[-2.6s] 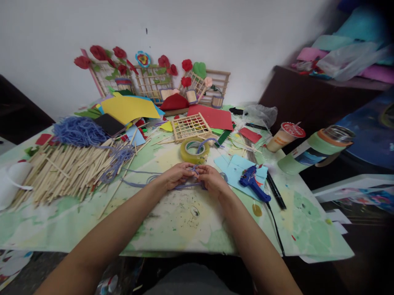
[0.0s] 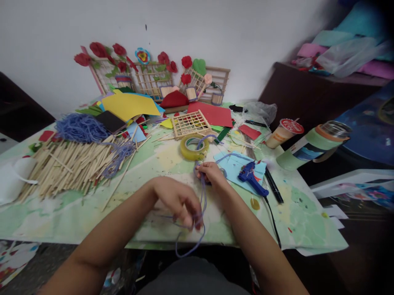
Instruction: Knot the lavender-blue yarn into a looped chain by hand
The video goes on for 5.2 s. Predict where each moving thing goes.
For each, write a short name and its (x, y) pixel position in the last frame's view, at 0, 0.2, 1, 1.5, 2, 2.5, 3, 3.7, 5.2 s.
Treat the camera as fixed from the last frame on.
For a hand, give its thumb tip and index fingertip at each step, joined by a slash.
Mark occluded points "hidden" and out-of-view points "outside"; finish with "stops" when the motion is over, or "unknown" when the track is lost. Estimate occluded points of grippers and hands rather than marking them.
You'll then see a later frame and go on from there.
lavender-blue yarn strands: (202, 187) (201, 180) (201, 179) (201, 176) (200, 177) (200, 179) (200, 179) (200, 179) (192, 187)
left hand: (191, 220)/(194, 213) (197, 164)/(192, 166) (200, 169)/(199, 169) (163, 146)/(162, 148) unknown
right hand: (196, 168)/(199, 175) (195, 169)/(199, 175) (196, 170)/(198, 174) (197, 169)/(201, 173) (196, 171)/(198, 175) (197, 169)/(197, 179) (219, 151)/(215, 155) (200, 163)/(201, 172) (195, 170)/(194, 174)

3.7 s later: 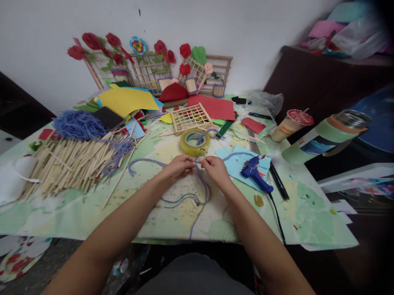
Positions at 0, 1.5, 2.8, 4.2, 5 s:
lavender-blue yarn strands: (201, 175) (193, 184) (192, 182) (191, 188) (188, 185)
right hand: (200, 159)/(202, 168) (196, 166)/(195, 170) (195, 168)/(197, 175) (197, 169)/(199, 174) (192, 171)/(199, 179)

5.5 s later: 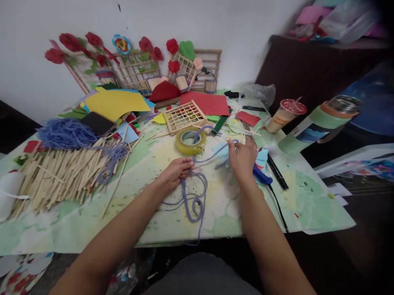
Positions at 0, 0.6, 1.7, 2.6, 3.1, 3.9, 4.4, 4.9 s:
lavender-blue yarn strands: (193, 175) (195, 176) (205, 192) (200, 181) (191, 180) (192, 185) stops
right hand: (230, 142)/(232, 146) (199, 163)/(199, 169) (198, 169)/(199, 174) (198, 167)/(199, 173) (191, 192)/(193, 193) (192, 169)/(194, 172) stops

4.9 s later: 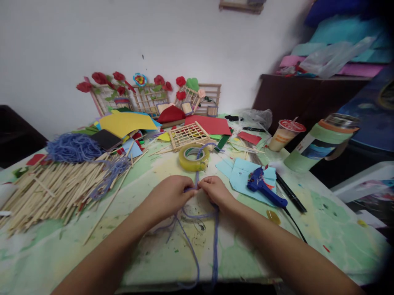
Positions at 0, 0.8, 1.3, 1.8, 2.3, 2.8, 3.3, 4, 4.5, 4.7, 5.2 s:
left hand: (198, 192)/(194, 197) (196, 175)/(197, 175) (199, 182)/(196, 188) (198, 186)/(198, 186) (199, 179)/(196, 182) (202, 186)/(201, 181) (198, 193)/(200, 187) (196, 198)/(197, 201) (195, 198)/(194, 200) (194, 197)/(195, 200) (201, 186)/(196, 196)
right hand: (198, 183)/(199, 189) (197, 189)/(201, 191) (197, 188)/(198, 191) (195, 194)/(196, 195) (186, 214)/(188, 211) (200, 191)/(198, 183) (204, 187)/(204, 192) (202, 186)/(205, 194) (201, 190)/(199, 195) (202, 190)/(201, 197) (201, 189)/(203, 196)

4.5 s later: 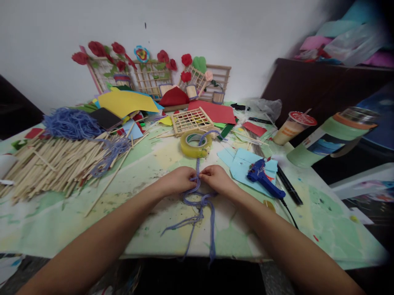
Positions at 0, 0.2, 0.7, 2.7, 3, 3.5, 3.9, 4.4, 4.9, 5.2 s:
lavender-blue yarn strands: (198, 192) (198, 192) (197, 192) (199, 181) (197, 180) (198, 181) (197, 182) (196, 183) (200, 190) (200, 181)
left hand: (194, 184)/(193, 186) (194, 183)/(194, 186) (202, 173)/(195, 183) (195, 163)/(194, 169) (198, 162)/(193, 169) (199, 162)/(192, 167) (200, 162)/(193, 167) (198, 166)/(194, 170) (199, 172)/(197, 176) (216, 208)/(214, 209)
right hand: (201, 177)/(199, 181) (202, 177)/(201, 183) (201, 176)/(203, 182) (220, 112)/(215, 118) (209, 142)/(209, 141) (199, 165)/(195, 168) (199, 167)/(200, 170) (198, 167)/(199, 173) (200, 169)/(202, 172) (197, 169)/(202, 172)

